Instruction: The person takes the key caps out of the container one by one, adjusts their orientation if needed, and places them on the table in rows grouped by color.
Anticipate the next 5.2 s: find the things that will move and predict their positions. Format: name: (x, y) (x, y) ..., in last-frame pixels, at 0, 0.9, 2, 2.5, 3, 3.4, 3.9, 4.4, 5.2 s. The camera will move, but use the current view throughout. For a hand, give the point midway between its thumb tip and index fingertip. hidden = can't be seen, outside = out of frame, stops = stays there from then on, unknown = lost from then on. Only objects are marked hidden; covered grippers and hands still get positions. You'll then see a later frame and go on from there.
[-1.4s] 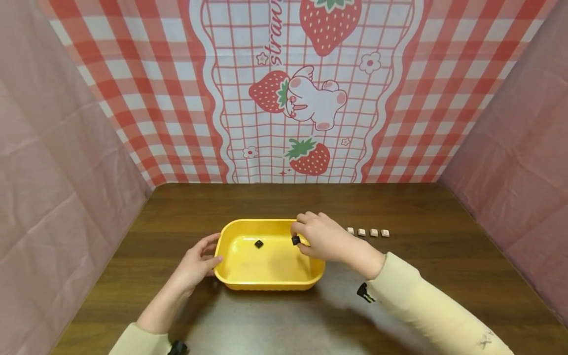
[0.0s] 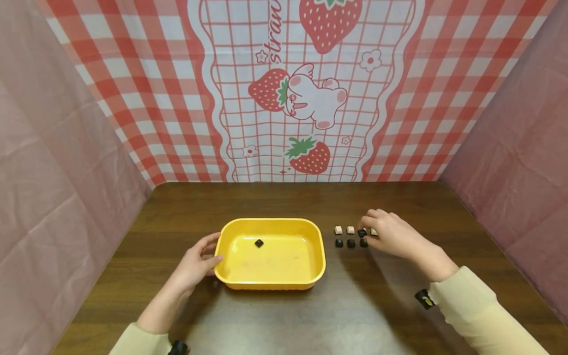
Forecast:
black key cap: (362, 233) (376, 241) stops
right hand: (367, 234) (380, 242) (362, 230) (330, 224) (295, 224) (273, 229) (266, 237) (262, 239) (271, 239)

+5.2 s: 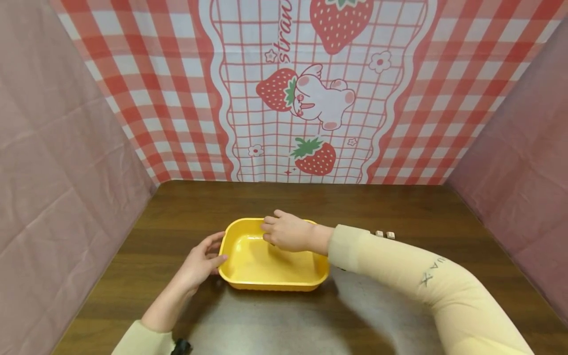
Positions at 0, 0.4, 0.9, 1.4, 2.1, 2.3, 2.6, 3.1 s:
black key cap: hidden (282, 236) (306, 223) (335, 211) (378, 219) (387, 225) (395, 236) (395, 246)
right hand: (276, 239) (288, 231) (313, 223) (339, 212) (381, 220) (391, 226) (399, 237) (400, 248)

